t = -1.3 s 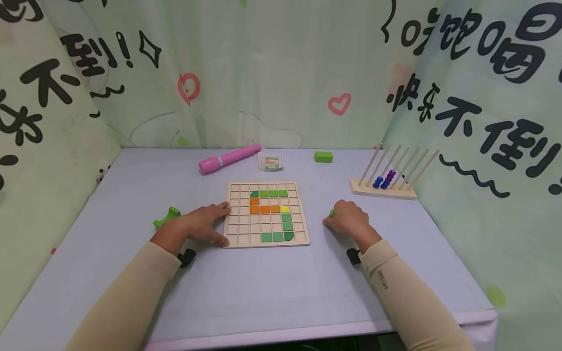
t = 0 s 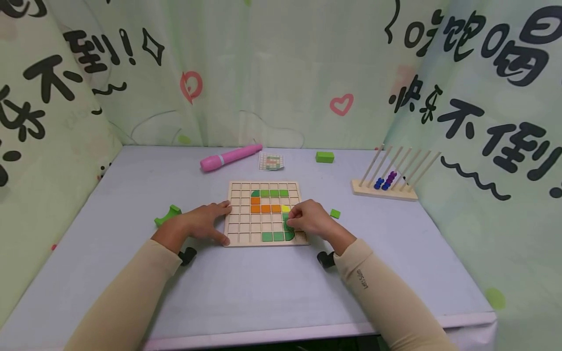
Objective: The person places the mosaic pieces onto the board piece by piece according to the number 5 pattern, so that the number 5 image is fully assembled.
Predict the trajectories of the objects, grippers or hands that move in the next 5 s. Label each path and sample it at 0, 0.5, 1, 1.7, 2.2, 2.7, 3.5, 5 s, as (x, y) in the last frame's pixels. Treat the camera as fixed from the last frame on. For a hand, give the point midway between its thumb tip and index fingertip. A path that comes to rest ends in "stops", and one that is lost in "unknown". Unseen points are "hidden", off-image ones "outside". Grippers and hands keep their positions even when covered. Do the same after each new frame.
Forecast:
dark green rounded mosaic tile: (287, 223) (257, 232) stops
light green square mosaic tile: (335, 214) (335, 214) (335, 214) (335, 214) hidden hidden (331, 211) (255, 225)
right hand: (295, 221) (267, 230) (265, 234) (268, 228) (305, 211) (337, 208) (337, 212) (265, 223)

